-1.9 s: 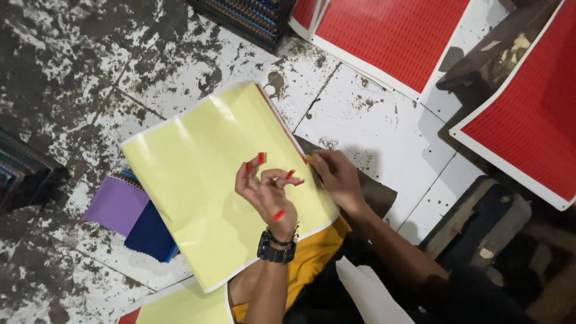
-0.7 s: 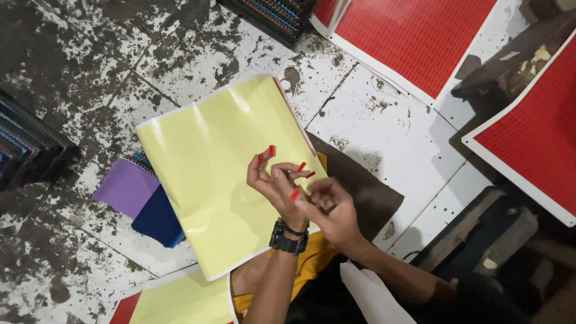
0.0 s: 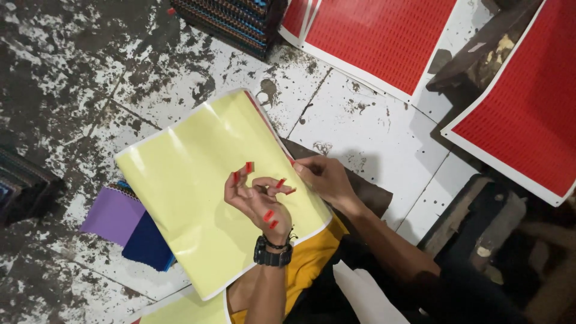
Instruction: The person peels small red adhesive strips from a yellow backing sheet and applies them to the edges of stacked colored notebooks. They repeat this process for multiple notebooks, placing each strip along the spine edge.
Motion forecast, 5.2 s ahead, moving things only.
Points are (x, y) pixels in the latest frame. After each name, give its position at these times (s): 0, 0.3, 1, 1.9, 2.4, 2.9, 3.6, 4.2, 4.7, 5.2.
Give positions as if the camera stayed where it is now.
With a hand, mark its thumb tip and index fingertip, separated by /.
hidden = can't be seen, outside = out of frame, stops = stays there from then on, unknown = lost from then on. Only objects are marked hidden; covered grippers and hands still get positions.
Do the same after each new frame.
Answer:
yellow backing sheet with a narrow row of red stickers: (221, 187) (222, 190) (221, 192) (219, 199) (209, 207) (230, 183) (236, 154) (257, 130) stops
small red sticker: (236, 177) (238, 177) (241, 177) (231, 185) (219, 186) (156, 239) (95, 289) (109, 246) (95, 221) (101, 216)
small red sticker: (249, 167) (250, 168) (251, 170) (240, 179) (227, 180) (161, 234) (69, 281) (71, 256) hidden hidden
small red sticker: (281, 183) (282, 183) (281, 185) (269, 190) (259, 188) (180, 237) hidden hidden hidden hidden
small red sticker: (291, 192) (292, 191) (291, 193) (280, 200) (271, 197) (198, 252) hidden hidden hidden hidden
small red sticker: (268, 215) (270, 214) (272, 214) (262, 221) (227, 255) (186, 294) outside (103, 291) hidden hidden
small red sticker: (273, 224) (275, 224) (277, 223) (266, 230) (262, 223) (193, 300) outside (111, 297) hidden hidden
small red sticker: hidden hidden hidden (293, 170) (255, 214) (179, 283) (94, 314) (96, 282) hidden hidden
left hand: (250, 190)/(232, 174) (251, 191)/(233, 175) (253, 191)/(237, 176) (241, 198)/(227, 184) (232, 196)/(216, 182) (147, 263)/(157, 229) (53, 303)/(98, 273) (57, 268)/(88, 248) (98, 241)/(91, 236) (101, 237)/(96, 226)
right hand: (296, 166)/(295, 162) (295, 167)/(296, 162) (294, 169)/(296, 164) (288, 180)/(296, 165) (275, 234)/(281, 230) (273, 222)/(270, 204) (177, 238)/(172, 234) (113, 244)/(114, 242) (104, 216)/(107, 218) (107, 208)/(96, 203)

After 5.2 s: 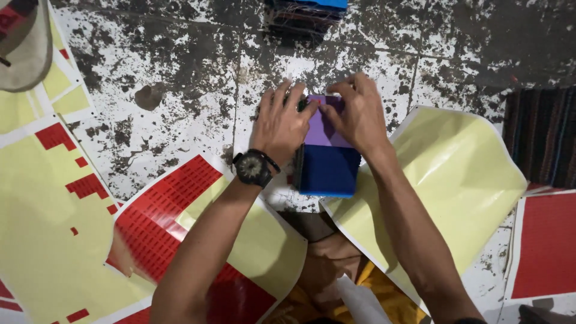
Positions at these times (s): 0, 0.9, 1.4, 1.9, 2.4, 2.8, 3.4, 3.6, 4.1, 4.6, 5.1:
small red sticker: hidden (307, 125) (320, 118) (316, 104) hidden hidden hidden hidden hidden hidden hidden
left hand: (304, 116)/(311, 105) (296, 136)/(312, 110) (298, 128)/(310, 98) (296, 116)/(310, 105) (287, 113)/(300, 98) (302, 114)/(311, 93) (286, 111)/(300, 96) (295, 112)/(309, 106) (285, 111)/(294, 91) (301, 111)/(307, 90) (306, 107)/(313, 89)
right hand: (329, 105)/(330, 93) (322, 194)/(322, 180) (326, 124)/(325, 122) (316, 116)/(317, 111) (333, 102)/(335, 108) (323, 117)/(322, 113) (324, 112)/(322, 111) (321, 111)/(319, 110) (324, 104)/(332, 111) (322, 125)/(320, 124) (325, 122)/(320, 116)

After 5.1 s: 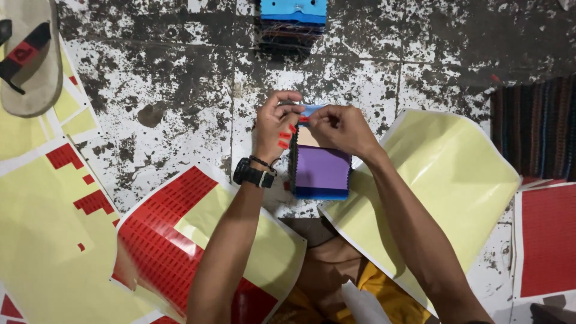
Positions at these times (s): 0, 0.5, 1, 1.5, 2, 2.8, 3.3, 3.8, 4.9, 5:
small red sticker: (284, 136) (286, 136) (288, 137) (291, 137) hidden hidden (296, 132) (311, 123) hidden hidden
small red sticker: (283, 145) (285, 145) (287, 145) (290, 146) hidden hidden (295, 140) hidden (284, 150) (284, 142)
small red sticker: (292, 129) (294, 128) (295, 128) (296, 127) (312, 118) (308, 112) hidden hidden hidden hidden
left hand: (297, 115)/(302, 98) (288, 121)/(299, 113) (291, 122)/(303, 118) (302, 106)/(305, 97) (289, 103)/(291, 99) (294, 118)/(303, 113) (297, 99)/(301, 94) (283, 93)/(287, 83) (283, 113)/(295, 105) (288, 102)/(297, 92)
right hand: (316, 127)/(311, 123) (316, 118)/(316, 119) (318, 115)/(315, 108) (316, 133)/(312, 126) (320, 122)/(317, 122) (323, 114)/(320, 109) (317, 140)/(315, 134) (319, 130)/(314, 129) (322, 117)/(323, 119) (316, 147)/(318, 140)

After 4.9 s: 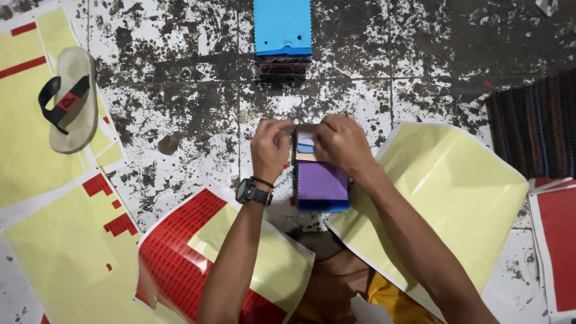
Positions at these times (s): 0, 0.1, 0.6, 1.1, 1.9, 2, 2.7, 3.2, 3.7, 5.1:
yellow backing sheet with a narrow row of red stickers: (436, 205) (436, 205) (436, 205) (436, 205) (436, 205) (436, 205) (436, 205) (436, 205) (436, 205) (417, 221)
small red sticker: (285, 167) (284, 158) (309, 140) hidden hidden hidden hidden hidden hidden hidden
left hand: (282, 133)/(292, 125) (285, 123)/(292, 113) (283, 118)/(286, 107) (292, 130)/(294, 138) (294, 129)/(301, 123) (304, 122)/(304, 125) (292, 117)/(297, 129) (306, 146)/(310, 137) (304, 151)/(312, 142) (496, 280)/(495, 258)
right hand: (319, 134)/(320, 135) (314, 162)/(316, 155) (318, 149)/(313, 148) (311, 135)/(314, 137) (323, 127)/(324, 131) (323, 140)/(326, 138) (322, 158)/(310, 127) (323, 147)/(312, 126) (335, 198)/(329, 193) (432, 311)/(433, 306)

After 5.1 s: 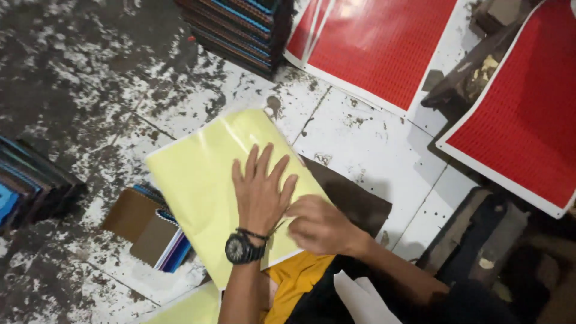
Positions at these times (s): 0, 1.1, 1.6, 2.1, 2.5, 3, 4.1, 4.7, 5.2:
yellow backing sheet with a narrow row of red stickers: (236, 187) (237, 199) (238, 204) (238, 203) (238, 204) (236, 204) (237, 207) (229, 204) (239, 210)
small red sticker: hidden (299, 182) (286, 176) (279, 172) (272, 173) (266, 171) (255, 155) (241, 164) (240, 166)
small red sticker: hidden hidden hidden hidden (283, 177) (272, 167) (267, 167) (248, 156) (249, 159)
small red sticker: hidden hidden hidden hidden hidden hidden (288, 162) (287, 174) (286, 178)
left hand: (295, 175)/(288, 158) (303, 183)/(298, 177) (290, 185)/(288, 176) (291, 184)/(281, 171) (290, 187)/(275, 173) (290, 187)/(269, 170) (286, 178)/(267, 164) (254, 177)/(243, 161) (250, 184)/(242, 164)
right hand: (291, 236)/(290, 231) (302, 193)/(302, 184) (294, 177)/(299, 172) (302, 179)/(303, 169) (292, 176)/(296, 168) (299, 176)/(300, 163) (286, 169)/(290, 163) (275, 209)/(280, 204) (286, 166)/(288, 162)

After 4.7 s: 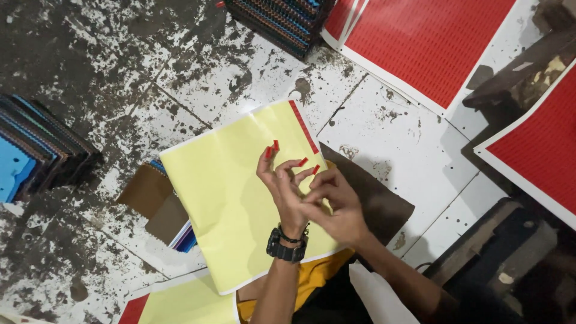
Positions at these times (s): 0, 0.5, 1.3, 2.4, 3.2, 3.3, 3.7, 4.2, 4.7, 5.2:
small red sticker: (268, 153) (267, 156) (260, 159) (249, 165) (133, 265) (138, 252) (139, 205) (136, 193) hidden hidden
small red sticker: (276, 145) (278, 149) (273, 148) (263, 156) (103, 258) (101, 256) hidden hidden hidden hidden
small red sticker: (316, 169) (315, 173) (313, 170) (302, 172) hidden hidden hidden hidden hidden hidden
small red sticker: hidden (295, 211) (292, 210) (280, 208) hidden hidden hidden hidden hidden hidden
small red sticker: hidden hidden (297, 214) (286, 212) hidden hidden hidden hidden hidden hidden
left hand: (281, 169)/(270, 149) (277, 177)/(268, 153) (267, 179)/(260, 155) (253, 185)/(252, 160) (105, 288)/(144, 253) (104, 284)/(139, 251) (115, 238)/(111, 226) (132, 217)/(129, 211) (135, 213)/(126, 201) (125, 231)/(100, 217)
right hand: (300, 205)/(306, 201) (311, 157)/(313, 153) (315, 186)/(325, 163) (315, 202)/(319, 202) (157, 249)/(153, 247) (157, 240)/(154, 236) (140, 199)/(141, 195) (143, 189)/(146, 191) (141, 188)/(132, 187) (164, 200)/(159, 197)

